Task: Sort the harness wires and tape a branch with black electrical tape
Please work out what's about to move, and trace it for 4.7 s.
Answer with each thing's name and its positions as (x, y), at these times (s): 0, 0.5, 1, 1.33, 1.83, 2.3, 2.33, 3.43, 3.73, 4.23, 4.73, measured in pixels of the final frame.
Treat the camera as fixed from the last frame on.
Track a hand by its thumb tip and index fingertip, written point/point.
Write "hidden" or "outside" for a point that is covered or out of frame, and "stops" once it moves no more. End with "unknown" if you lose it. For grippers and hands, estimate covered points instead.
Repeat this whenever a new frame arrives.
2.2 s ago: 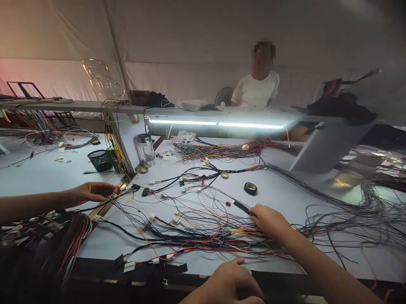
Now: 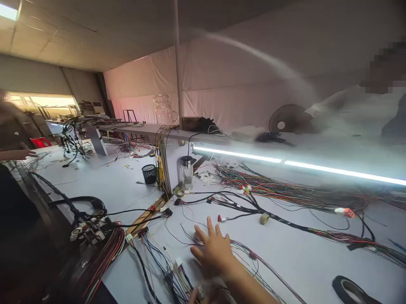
multicolored wire harness: (200, 283) (214, 272) outside outside outside outside outside outside outside outside outside
small yellowish tape roll: (264, 219) (264, 219) (264, 219) (242, 219) hidden hidden hidden hidden hidden hidden hidden

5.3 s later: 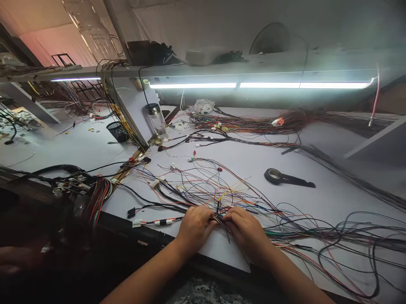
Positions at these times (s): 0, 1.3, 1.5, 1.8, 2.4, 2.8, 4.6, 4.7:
left hand: (216, 222)/(214, 220) (209, 213)/(213, 210) (209, 200)/(211, 202) (182, 176)/(185, 174) (189, 182)/(194, 181) (186, 179)/(187, 182) (108, 151)/(107, 151) (99, 149)/(97, 148)
right hand: (226, 221)/(224, 223) (227, 222)/(224, 224) (227, 222)/(224, 223) (227, 222)/(223, 223) (227, 221)/(224, 223) (227, 221)/(224, 222) (234, 224)/(231, 224) (240, 225)/(238, 226)

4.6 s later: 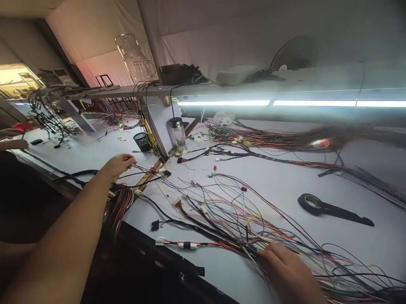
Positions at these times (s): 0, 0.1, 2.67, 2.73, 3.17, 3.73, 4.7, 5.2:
multicolored wire harness: (244, 240) (248, 244) (243, 244) (243, 242) (238, 237) (234, 233) (254, 245) (228, 237)
left hand: (135, 161)/(134, 160) (128, 158)/(126, 156) unknown
right hand: (265, 260)/(261, 258) (273, 263)/(270, 263) (248, 222)/(238, 217) (242, 219)/(233, 210) (263, 232)/(257, 228) (263, 245)/(248, 225) (238, 246)/(231, 262) unknown

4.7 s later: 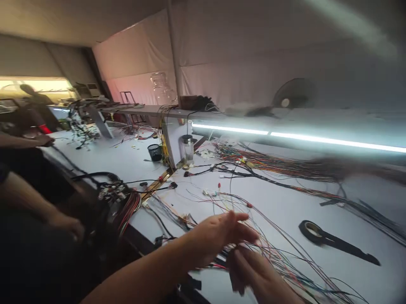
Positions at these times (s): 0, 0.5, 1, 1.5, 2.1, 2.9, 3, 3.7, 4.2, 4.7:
multicolored wire harness: (251, 253) (227, 252) (216, 247) (210, 236) (221, 244) (229, 237) (229, 238) (218, 226) (217, 241) (218, 241)
left hand: (229, 208)/(242, 216) (161, 191)/(164, 192) (162, 194)/(163, 195) (146, 183)/(144, 184) (147, 185)/(144, 183) unknown

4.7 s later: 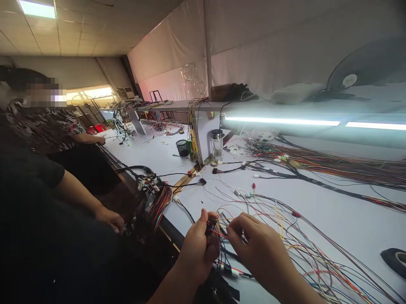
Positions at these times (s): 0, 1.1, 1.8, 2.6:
multicolored wire harness: (266, 253) (295, 269) (297, 276) (297, 278)
left hand: (206, 210)/(213, 219) (215, 219)/(221, 225) (205, 214)/(220, 222) (204, 232)/(220, 226)
right hand: (230, 228)/(234, 237) (233, 236)/(231, 242) (231, 240)/(228, 243) (230, 246)/(229, 249)

